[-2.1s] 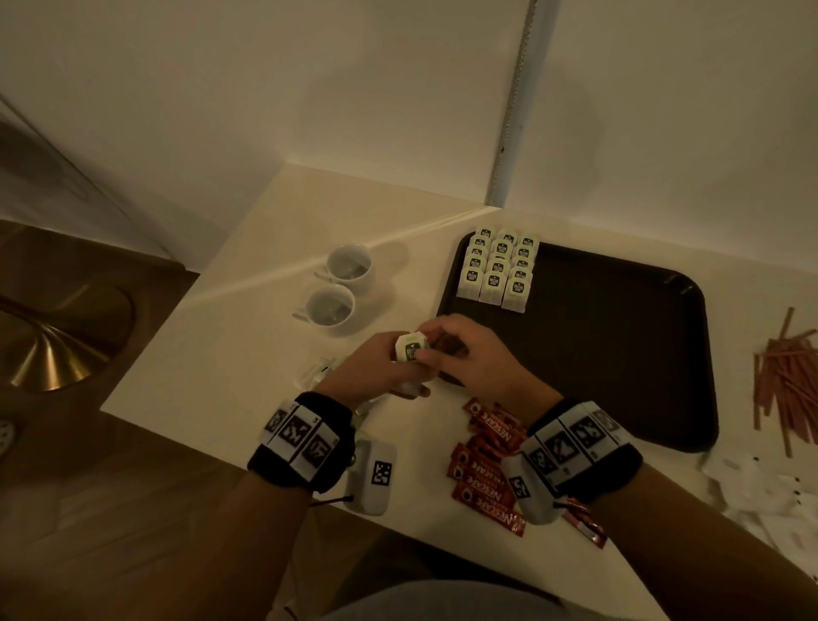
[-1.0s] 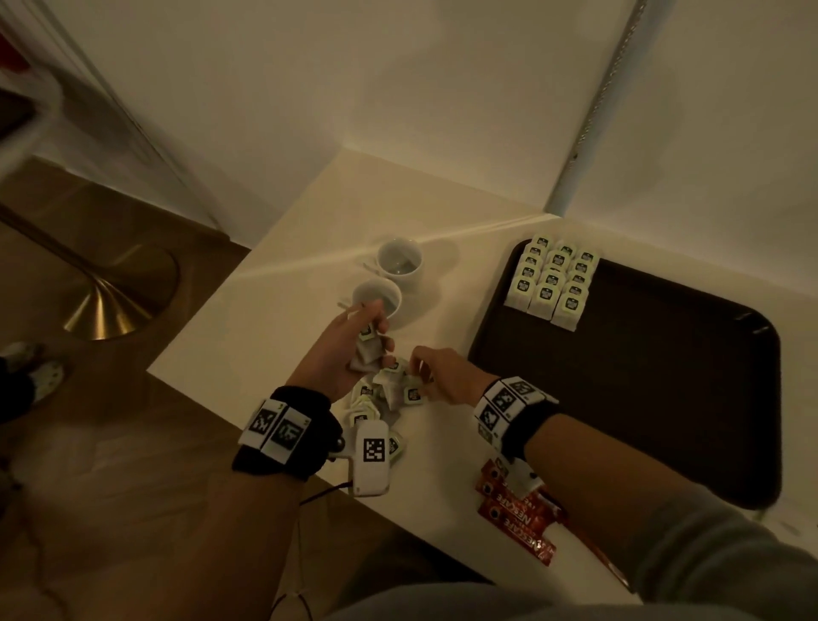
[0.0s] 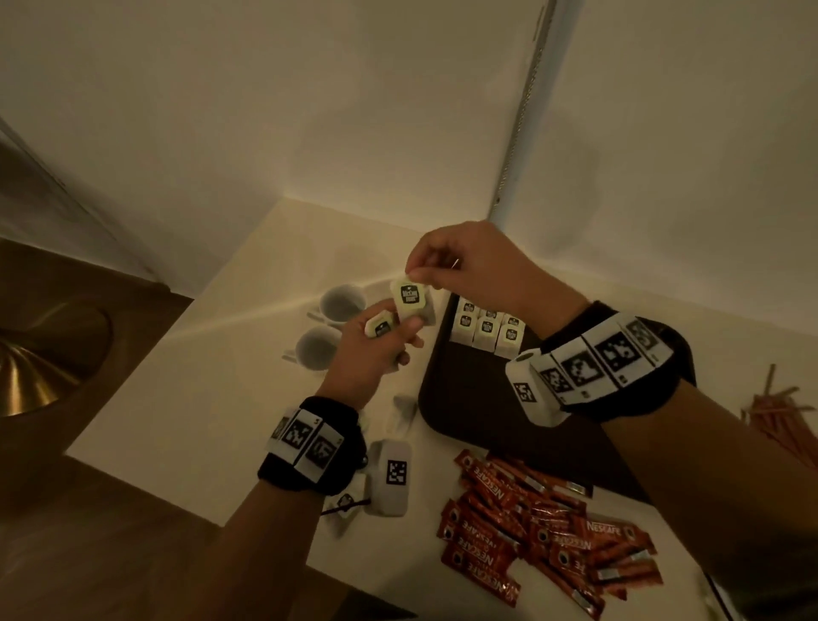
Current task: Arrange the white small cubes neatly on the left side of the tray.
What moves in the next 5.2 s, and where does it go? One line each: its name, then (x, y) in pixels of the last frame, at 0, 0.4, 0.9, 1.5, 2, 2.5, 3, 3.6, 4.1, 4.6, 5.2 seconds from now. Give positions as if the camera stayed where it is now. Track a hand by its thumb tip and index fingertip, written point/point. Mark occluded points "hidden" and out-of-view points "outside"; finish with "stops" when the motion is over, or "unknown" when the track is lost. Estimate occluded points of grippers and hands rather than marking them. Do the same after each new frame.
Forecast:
white tea bag with green tag: (412, 300) (460, 264) (475, 240) (481, 247) (483, 306) (461, 342) (463, 335) stops
white tea bag with green tag: (382, 329) (438, 298) (442, 285) (440, 290) (385, 303) (378, 308) (402, 321) (426, 281) (438, 276) (440, 281) (449, 260)
white tea bag with green tag: hidden hidden hidden hidden (395, 330) (385, 334) (401, 346) (425, 317) (427, 311) (428, 304) (429, 295)
left hand: (418, 315)/(421, 309) (474, 283)/(483, 271) (487, 265)/(490, 257) (473, 269)/(479, 263) (363, 258)/(415, 263) (351, 267)/(398, 274) (369, 272)/(424, 286) (398, 243)/(455, 261) (419, 232)/(474, 262) (431, 241)/(467, 273) (433, 264)/(460, 252)
right hand: (409, 274)/(405, 270) (451, 241)/(441, 234) (487, 201)/(479, 207) (497, 219)/(490, 221) (498, 290)/(490, 291) (474, 325)/(472, 327) (444, 284)/(444, 281) (423, 277)/(415, 250) (441, 243)/(431, 239) (448, 263)/(442, 254) (457, 234)/(455, 226)

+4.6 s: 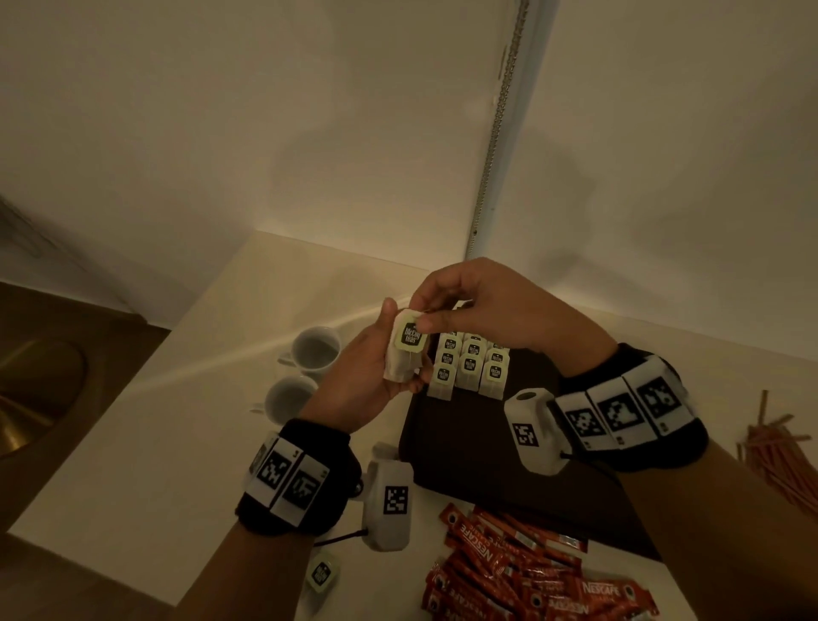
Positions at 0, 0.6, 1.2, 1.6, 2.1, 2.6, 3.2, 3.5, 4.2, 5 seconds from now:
white tea bag with green tag: (408, 343) (416, 320) (410, 309) (416, 311) (415, 308) (423, 329) (450, 326) (440, 313) (452, 322) (461, 302)
white tea bag with green tag: (396, 367) (397, 358) (405, 344) (408, 345) (411, 345) (414, 345) (417, 346) (404, 302) (426, 331) (431, 343)
left hand: (396, 300)/(438, 330) (398, 326)/(430, 308) (417, 319)/(428, 305) (402, 316)/(430, 308) (416, 318)/(426, 306) (409, 302)/(432, 305) (438, 301)/(445, 301) (442, 290)/(445, 289) (411, 310)/(431, 310) (438, 318)/(422, 287)
right hand: (414, 324)/(408, 315) (423, 291)/(421, 283) (420, 330)/(405, 302) (433, 313)/(412, 297) (420, 347)/(415, 309) (433, 297)/(423, 284) (451, 286)/(448, 281) (441, 310)/(445, 279) (453, 311)/(435, 297) (449, 295)/(434, 290)

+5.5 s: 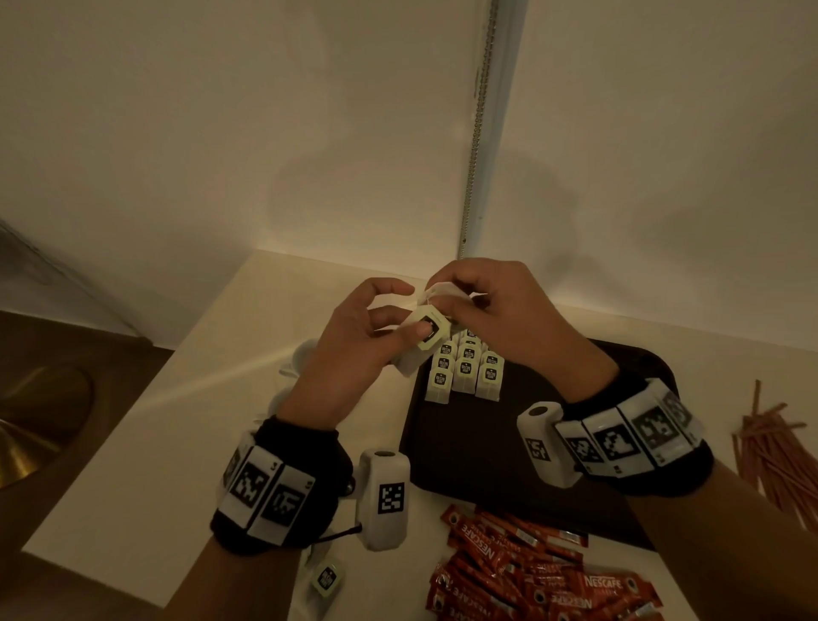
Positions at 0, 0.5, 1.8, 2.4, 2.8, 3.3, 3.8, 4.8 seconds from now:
white tea bag with green tag: (444, 294) (455, 301) (457, 305) (458, 304) (451, 282) (442, 289) (435, 300) (440, 303)
white tea bag with green tag: (423, 337) (412, 326) (419, 337) (412, 308) (416, 314) (441, 323) (474, 334) (469, 345)
left hand: (427, 323)/(417, 289) (420, 319)/(420, 297) (427, 304)/(430, 313) (402, 306)/(424, 302) (456, 315)/(448, 286) (469, 326)/(460, 291) (478, 322)/(482, 306) (475, 329)/(484, 313)
right hand: (431, 293)/(421, 289) (438, 302)/(424, 297) (430, 302)/(432, 297) (424, 312)/(450, 299) (453, 278)/(450, 262) (432, 266)/(428, 264) (423, 268)/(475, 294) (425, 271)/(430, 271)

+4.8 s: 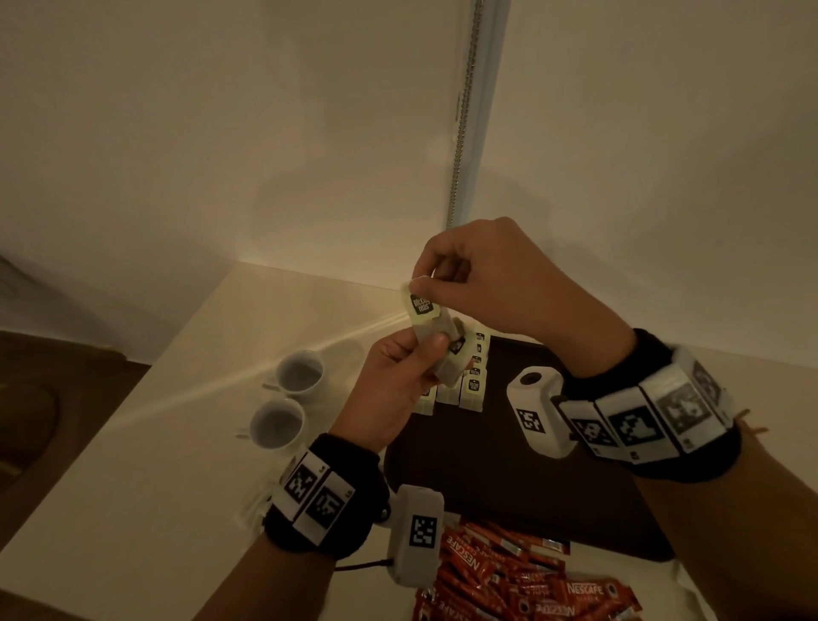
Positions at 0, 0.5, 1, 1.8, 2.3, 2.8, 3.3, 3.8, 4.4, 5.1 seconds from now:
white tea bag with green tag: (428, 314) (443, 313) (443, 307) (450, 406) stops
white tea bag with green tag: (452, 356) (446, 475) (446, 475) (446, 475) (446, 475) (443, 472) (428, 330) (427, 281) (478, 382) (469, 403)
left hand: (458, 339)/(467, 325) (446, 336)/(452, 320) (466, 338)/(458, 308) (361, 415)/(370, 406) (337, 444)/(348, 436) (364, 425)/(375, 418) (442, 350)/(442, 328) (435, 307)/(427, 282) (365, 407)/(377, 398) (296, 490)/(307, 485)
right hand: (410, 284)/(415, 284) (431, 288)/(428, 288) (439, 278)/(436, 276) (459, 393)/(457, 388) (453, 384)/(458, 380) (448, 460)/(443, 454) (437, 310)/(432, 305) (437, 260)/(421, 245) (483, 370)/(477, 368) (473, 384)/(479, 382)

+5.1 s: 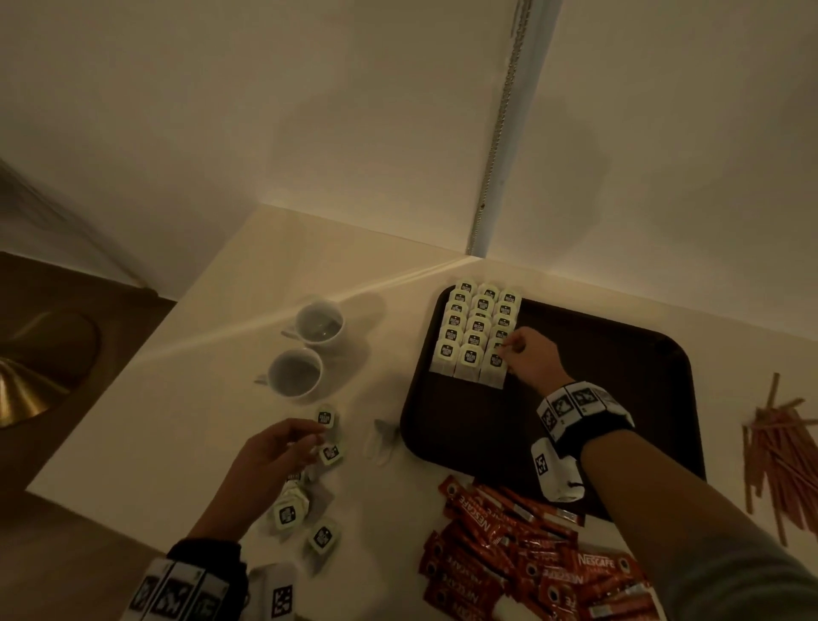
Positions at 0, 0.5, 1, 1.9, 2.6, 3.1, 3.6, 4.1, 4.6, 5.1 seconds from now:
white tea bag with green tag: (381, 440) (363, 446) (369, 439) (362, 352) (414, 296) (422, 281) (450, 358) (441, 372) stops
white tea bag with green tag: (289, 511) (289, 511) (291, 506) (338, 392) (403, 342) (387, 322) (344, 346) (341, 347) (361, 337) (389, 305)
left hand: (311, 441)/(323, 437) (295, 448)/(298, 440) (292, 516)/(286, 477) (341, 332)/(368, 328) (429, 298)/(447, 288) (427, 303)/(430, 291) (324, 302)/(363, 316) (300, 308)/(373, 318) (326, 296)/(400, 317) (350, 267)/(415, 280)
right hand: (498, 348)/(505, 347) (374, 439)/(352, 429) (362, 448)/(370, 442) (368, 335)/(367, 325) (390, 244)/(423, 258) (425, 255)/(423, 244) (457, 344)/(448, 336) (448, 359)/(450, 355) (415, 300)/(418, 296) (384, 314)/(386, 271)

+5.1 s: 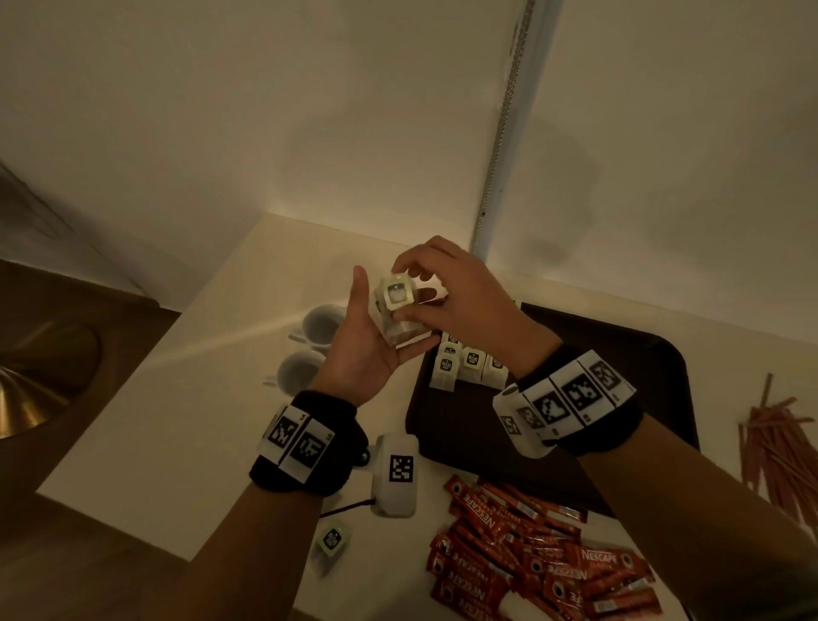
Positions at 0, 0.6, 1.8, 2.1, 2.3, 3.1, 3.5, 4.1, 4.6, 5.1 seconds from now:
white tea bag with green tag: (400, 302) (416, 287) (431, 270) (429, 262) (425, 261) (435, 266) (478, 358) (471, 377) (476, 371) (476, 371)
white tea bag with green tag: (401, 329) (382, 311) (385, 301) (383, 294) (383, 291) (391, 302) (371, 331) (369, 330) (416, 315) (435, 259)
left hand: (362, 267)/(423, 280) (426, 300)/(431, 288) (435, 287)/(436, 271) (435, 276)/(440, 256) (436, 276)/(438, 260) (444, 290)/(445, 268) (353, 291)/(396, 301) (338, 291)/(396, 302) (382, 262)/(447, 286) (451, 276)/(443, 251)
right hand: (394, 312)/(396, 271) (397, 269)/(397, 256) (428, 270)/(434, 245) (428, 251)/(447, 237) (431, 247)/(451, 233) (437, 237)/(434, 233) (486, 344)/(478, 338) (482, 362)/(483, 362) (419, 295)/(417, 286) (449, 229)/(447, 223)

